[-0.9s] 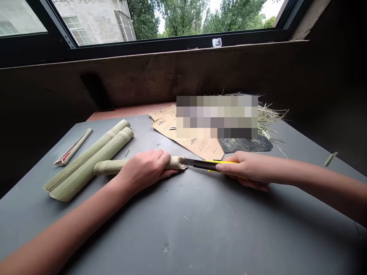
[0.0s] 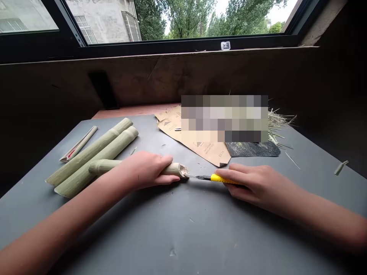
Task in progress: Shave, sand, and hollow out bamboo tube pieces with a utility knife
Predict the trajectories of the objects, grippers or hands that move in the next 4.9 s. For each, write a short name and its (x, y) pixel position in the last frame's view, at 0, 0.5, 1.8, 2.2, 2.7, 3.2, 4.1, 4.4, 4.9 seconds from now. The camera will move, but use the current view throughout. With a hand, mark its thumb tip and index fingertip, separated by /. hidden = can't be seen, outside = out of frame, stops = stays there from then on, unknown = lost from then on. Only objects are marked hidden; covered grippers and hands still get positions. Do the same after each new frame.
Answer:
short green bamboo tube with a rough angled end: (139, 169) (135, 171) (148, 178) (149, 178) (148, 175) stops
yellow and black utility knife: (222, 179) (219, 173) (230, 179) (234, 183) (341, 191) (220, 132) (183, 130) stops
sandpaper sheet with black grit and tan backing: (252, 147) (252, 147) (252, 147) (252, 147) (252, 147) (252, 147) (250, 137) (219, 174) (219, 166)
left hand: (176, 178)/(161, 173) (178, 177)/(160, 174) (189, 191)/(170, 181) (190, 189)/(170, 179) (188, 182)/(170, 174) (185, 183)/(170, 175) (187, 183)/(172, 173) stops
right hand: (231, 182)/(217, 178) (224, 176)/(215, 174) (228, 185)/(243, 187) (224, 188)/(241, 199) (325, 201)/(313, 187) (212, 127)/(210, 126) (254, 136)/(243, 129) (216, 163)/(210, 154) (210, 183)/(210, 177)

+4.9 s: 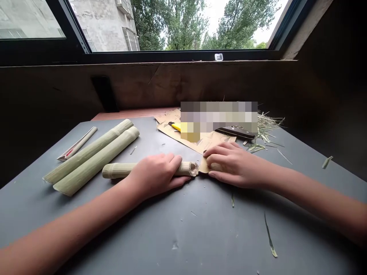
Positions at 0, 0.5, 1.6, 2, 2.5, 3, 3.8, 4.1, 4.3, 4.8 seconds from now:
short green bamboo tube with a rough angled end: (150, 170) (149, 171) (142, 170) (143, 169) (145, 173) (144, 173) (143, 174) (141, 176) stops
sandpaper sheet with black grit and tan backing: (218, 162) (217, 160) (208, 161) (204, 161) (210, 171) (210, 171) (217, 169) (211, 164) (209, 165) (207, 166)
left hand: (187, 177)/(173, 169) (187, 176)/(172, 170) (185, 180)/(164, 175) (183, 179)/(163, 173) (182, 193)/(163, 181) (183, 194)/(164, 182) (178, 189)/(160, 180) (183, 188)/(163, 182) stops
right hand: (211, 177)/(209, 172) (209, 166)/(208, 171) (204, 178)/(187, 175) (204, 176)/(187, 174) (213, 195)/(186, 190) (211, 194)/(187, 192) (215, 185)/(193, 183) (212, 180)/(192, 177) (208, 188)/(185, 187) (208, 182)/(187, 183)

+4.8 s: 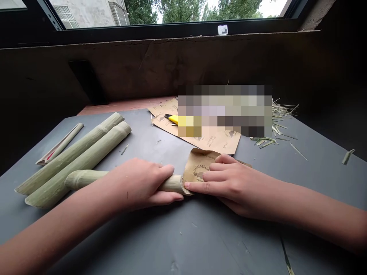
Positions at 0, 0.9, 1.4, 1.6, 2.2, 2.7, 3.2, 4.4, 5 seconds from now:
short green bamboo tube with a rough angled end: (129, 183) (135, 179) (135, 178) (137, 178) (137, 177) (139, 177) (139, 177) (141, 177) (143, 179)
yellow and black utility knife: (181, 122) (179, 119) (224, 159) (240, 181) (245, 186) (230, 180) (229, 182) (241, 184) (227, 188)
sandpaper sheet with black grit and tan backing: (209, 168) (265, 135) stops
left hand: (179, 195)/(158, 187) (180, 187)/(163, 179) (182, 189)/(162, 180) (181, 190)/(160, 181) (178, 194)/(158, 182) (178, 197)/(160, 185) (177, 197)/(159, 184) (180, 196)/(162, 183) (174, 215)/(160, 191)
right hand: (211, 187)/(186, 189) (178, 125)/(181, 117) (223, 166)/(207, 146) (251, 190)/(226, 175) (255, 194)/(232, 182) (233, 186)/(223, 179) (231, 190)/(238, 191) (240, 193)/(259, 197) (228, 194)/(240, 191)

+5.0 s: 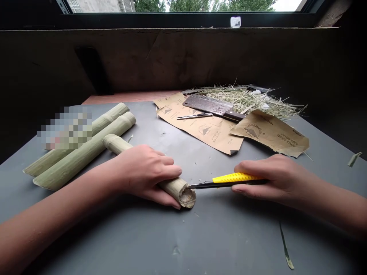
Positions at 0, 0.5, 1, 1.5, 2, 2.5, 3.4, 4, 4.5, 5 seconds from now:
short green bamboo tube with a rough angled end: (148, 169) (148, 169) (148, 168) (144, 166) (138, 167) (133, 168) (145, 164) (145, 164) (139, 180) (145, 181)
yellow and black utility knife: (232, 180) (231, 185) (243, 208) (245, 201) (235, 206) (231, 194) (245, 181) (242, 166) (213, 168) (217, 172)
left hand: (177, 204)/(164, 181) (177, 204)/(164, 180) (181, 201)/(164, 179) (183, 192)/(163, 175) (184, 188)/(160, 174) (183, 188)/(156, 178) (182, 187)/(161, 170) (178, 166)/(168, 155) (193, 158)/(172, 159) (197, 150)/(170, 171)
right hand: (232, 187)/(244, 185) (230, 195)/(253, 200) (244, 199)/(257, 200) (251, 209)/(238, 200) (245, 221)/(236, 211) (258, 199)/(239, 197) (260, 183)/(250, 179) (233, 169)/(241, 183) (202, 170)/(214, 180) (203, 177)/(221, 184)

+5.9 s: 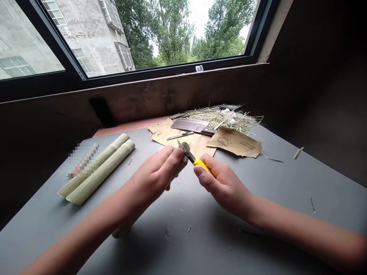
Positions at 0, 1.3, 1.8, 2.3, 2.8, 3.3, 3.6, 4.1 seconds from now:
short green bamboo tube with a rough angled end: (151, 190) (153, 188) (148, 185) (145, 186) (143, 184) (139, 193) (145, 204) (144, 205)
yellow and black utility knife: (200, 166) (196, 169) (186, 157) (186, 157) (182, 158) (204, 165) (199, 165) (194, 162)
left hand: (182, 149)/(177, 170) (184, 153)/(168, 172) (169, 141)/(167, 162) (173, 143)/(161, 163) (164, 138)/(166, 155) (170, 150)/(163, 158) (176, 169)/(168, 170) (169, 180)/(162, 178)
right hand: (193, 169)/(205, 180) (184, 170)/(201, 176) (175, 158)/(192, 165) (175, 160)/(191, 162) (174, 147)/(184, 166) (188, 155)/(198, 165) (189, 165)/(192, 167) (194, 171)/(185, 159)

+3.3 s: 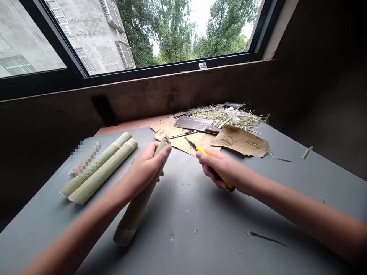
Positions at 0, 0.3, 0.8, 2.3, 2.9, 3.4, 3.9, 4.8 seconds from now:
short green bamboo tube with a rough angled end: (143, 192) (149, 204) (147, 205) (154, 215) (155, 215) (156, 213) stops
yellow and black utility knife: (210, 164) (204, 164) (199, 161) (193, 173) (196, 173) (189, 168) (196, 172) (190, 167)
left hand: (175, 148)/(168, 156) (181, 168)/(172, 169) (173, 179)/(165, 177) stops
right hand: (194, 153)/(204, 164) (194, 164)/(196, 166) (199, 170)/(190, 158) (201, 182)/(185, 163) (202, 181)/(183, 163) (199, 179)/(185, 161) (203, 181)/(186, 162) (193, 176)/(187, 162)

